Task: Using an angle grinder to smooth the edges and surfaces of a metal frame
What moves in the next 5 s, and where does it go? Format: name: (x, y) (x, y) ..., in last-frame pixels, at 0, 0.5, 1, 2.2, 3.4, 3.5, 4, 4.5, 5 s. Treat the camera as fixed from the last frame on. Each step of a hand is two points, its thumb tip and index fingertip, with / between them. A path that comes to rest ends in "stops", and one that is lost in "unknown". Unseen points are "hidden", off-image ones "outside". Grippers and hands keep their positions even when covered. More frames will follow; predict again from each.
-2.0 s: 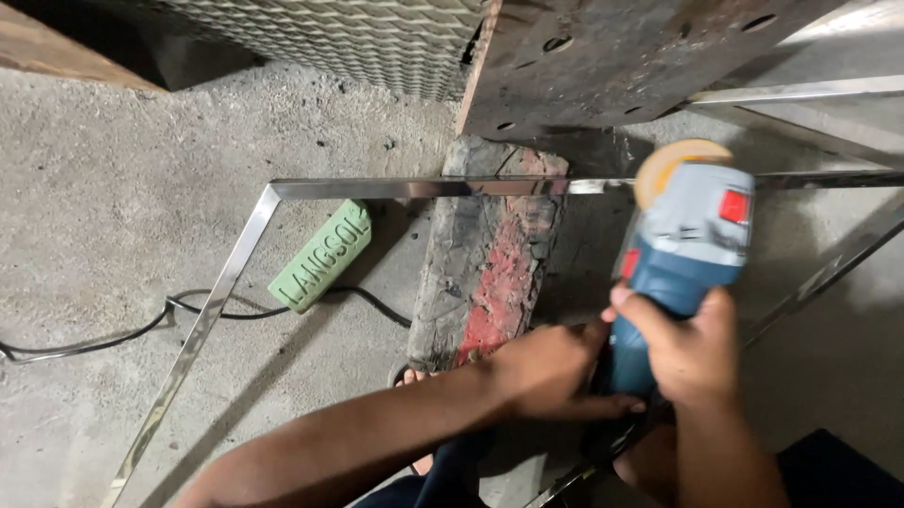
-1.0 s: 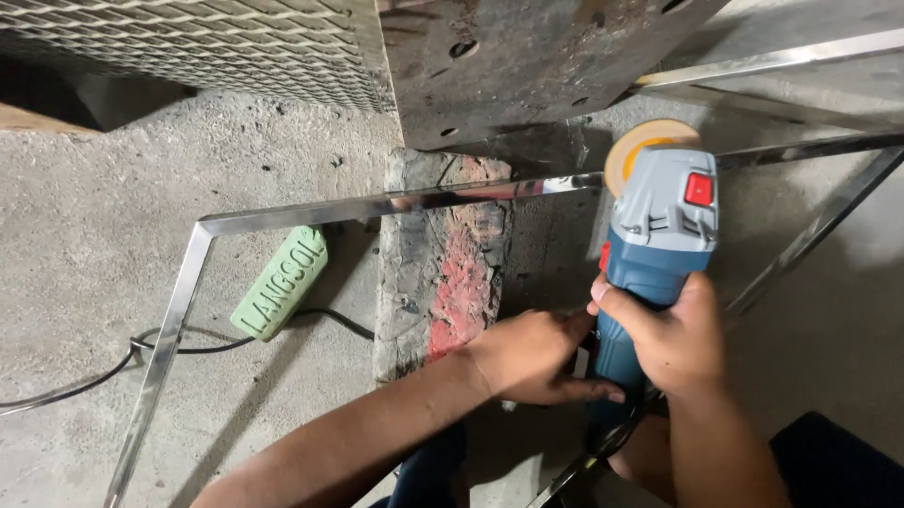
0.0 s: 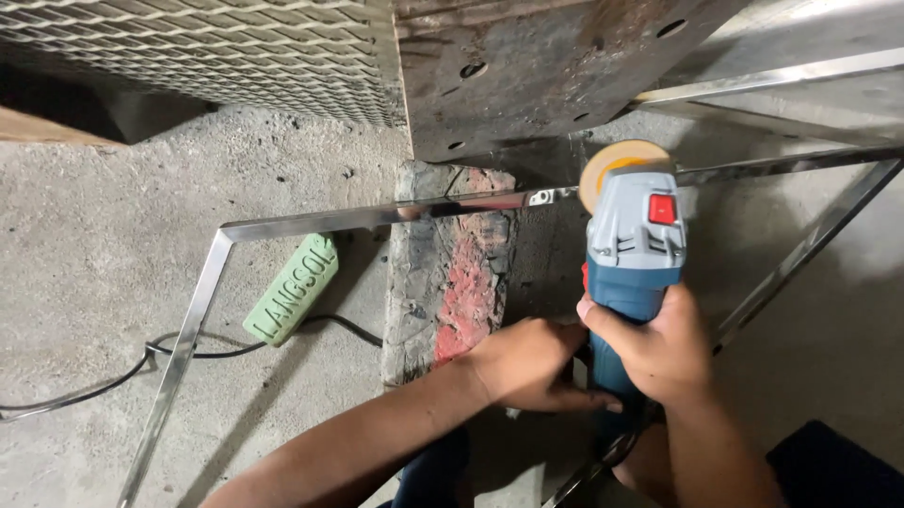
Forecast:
blue and grey angle grinder: (630, 279) (606, 290) (618, 285) (597, 278) (804, 343) (799, 346) (745, 287) (807, 281) (751, 271)
shiny rectangular metal tube frame: (544, 198) (544, 198) (544, 198) (544, 198) (540, 168) (536, 171) (529, 186) (513, 172) (505, 184)
left hand: (612, 409)/(582, 342) (596, 423)/(560, 348) (592, 421)/(560, 336) (587, 414)/(566, 335) (153, 349)/(192, 369) (140, 358)/(178, 373) (141, 359)/(169, 382) (143, 354)/(168, 374) (132, 364)/(157, 382)
right hand: (585, 302)/(592, 288) (563, 312)/(574, 293) (570, 303)/(576, 288) (564, 309)/(564, 277) (746, 365)/(742, 360) (736, 371)/(737, 356) (696, 309)/(700, 317) (758, 286)/(775, 264) (707, 288)/(726, 287)

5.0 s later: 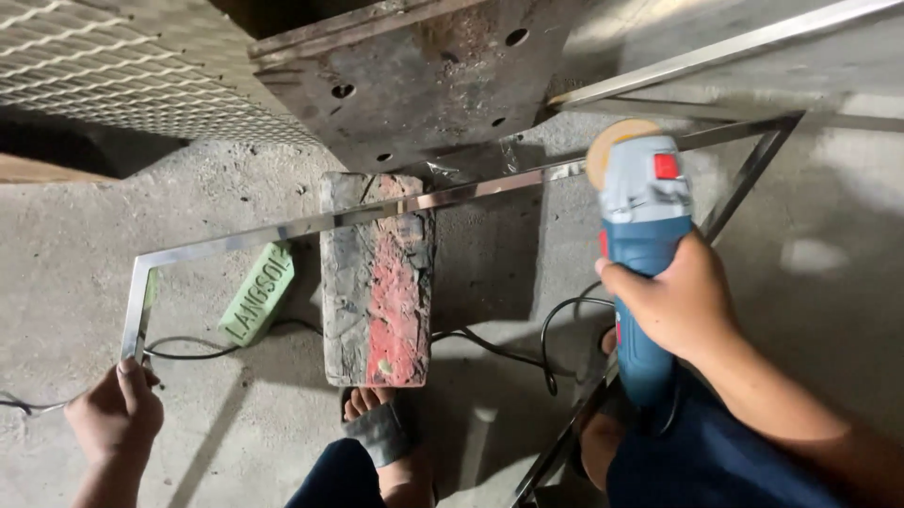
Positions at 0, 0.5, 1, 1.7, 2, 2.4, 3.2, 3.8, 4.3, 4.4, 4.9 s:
blue and grey angle grinder: (646, 247) (685, 238) (689, 239) (694, 240) (675, 241) (662, 237) (651, 243) (656, 248) (616, 246) (619, 245) (610, 252)
shiny rectangular metal tube frame: (473, 190) (468, 202) (459, 203) (465, 202) (467, 201) (469, 201) (476, 197) (480, 196) stops
right hand: (607, 267)/(626, 265) (645, 259)/(670, 262) (648, 261)/(674, 252) (654, 263)/(672, 269) (637, 266)/(667, 267) (626, 264)/(661, 271) (612, 269)/(639, 279) (617, 269)/(639, 265) (584, 273)/(605, 245) (589, 268)/(588, 253) (580, 281)/(583, 259)

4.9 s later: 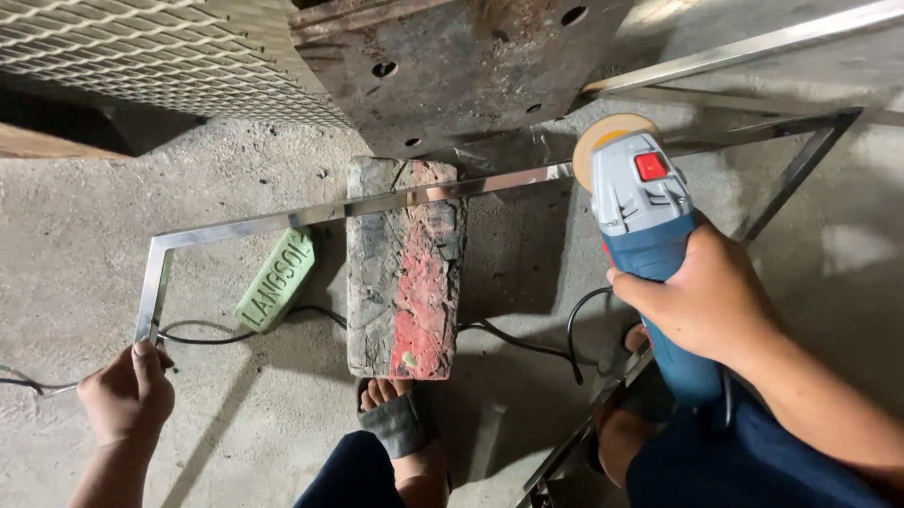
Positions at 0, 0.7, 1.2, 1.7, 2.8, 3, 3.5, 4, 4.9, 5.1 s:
blue and grey angle grinder: (650, 247) (635, 241) (623, 249) (671, 230) (656, 244) (645, 247) (618, 255) (576, 266) (550, 273) (567, 261)
left hand: (140, 348)/(164, 362) (143, 348)/(169, 369) (145, 345)/(171, 365) (144, 349)/(170, 365) (130, 341)/(173, 349) (129, 339)/(174, 349) (134, 338)/(176, 351) (138, 337)/(179, 348) stops
right hand: (618, 276)/(620, 254) (599, 266)/(626, 245) (592, 279)/(616, 267) (633, 263)/(648, 230) (613, 256)/(625, 267) (599, 265)/(616, 273) (576, 272)/(602, 293) (537, 283)/(560, 269) (514, 287)/(524, 295) (530, 271)/(533, 280)

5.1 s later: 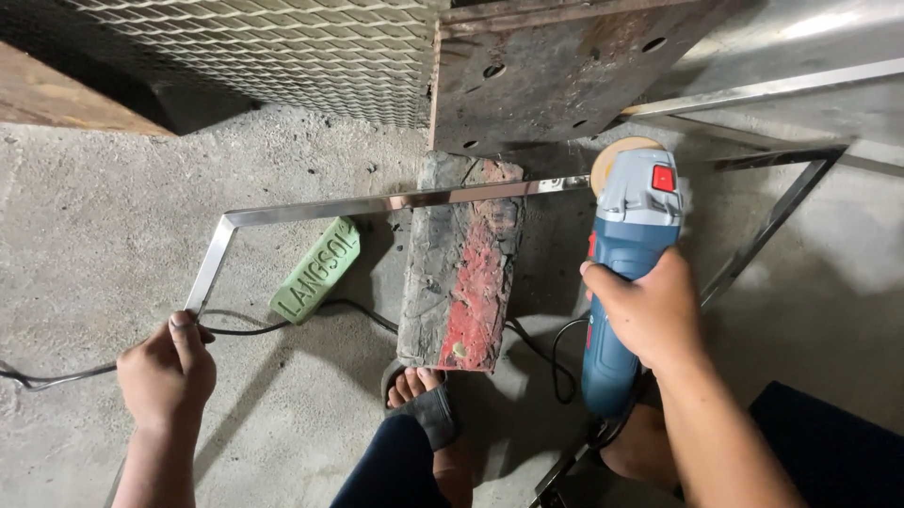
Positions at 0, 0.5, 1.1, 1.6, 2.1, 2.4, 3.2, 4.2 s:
blue and grey angle grinder: (629, 258) (620, 264) (593, 266) (536, 267) (627, 258) (630, 257) (649, 264) (627, 265)
shiny rectangular metal tube frame: (525, 188) (530, 187) (527, 190) (485, 191) (527, 186) stops
right hand: (592, 266)/(594, 274) (583, 275)/(586, 267) (555, 275)/(554, 263) (507, 284)/(532, 280) (591, 269)/(603, 278) (593, 267)/(606, 272) (605, 280)/(615, 281) (591, 274)/(588, 292)

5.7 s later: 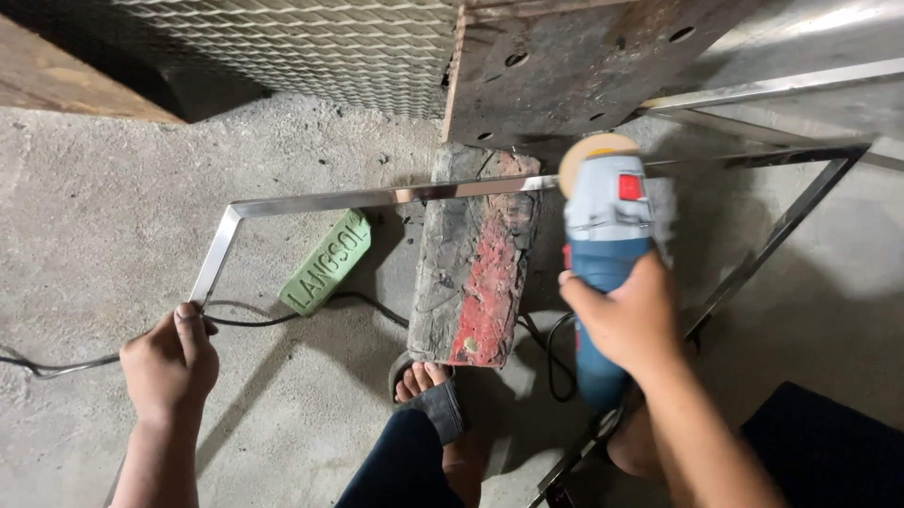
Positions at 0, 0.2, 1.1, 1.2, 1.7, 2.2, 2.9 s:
blue and grey angle grinder: (607, 261) (600, 260) (626, 260) (667, 256) (760, 244) (756, 244) (674, 257)
right hand: (571, 276)/(573, 256) (566, 280)/(577, 255) (589, 275)/(595, 252) (625, 270)/(634, 266) (716, 245)/(728, 243) (713, 246)/(725, 245) (633, 277)/(651, 287)

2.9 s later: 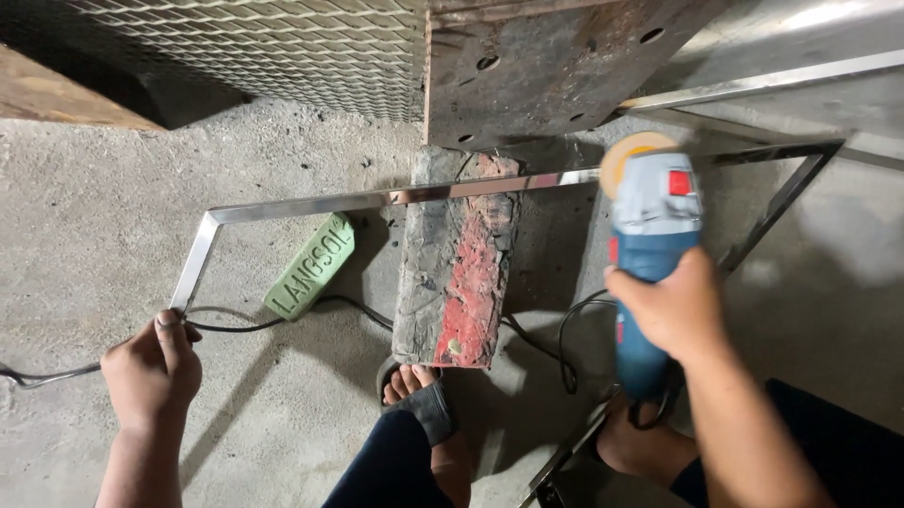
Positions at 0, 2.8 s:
blue and grey angle grinder: (654, 254) (847, 237)
right hand: (614, 275)/(632, 284) (811, 245)/(828, 245)

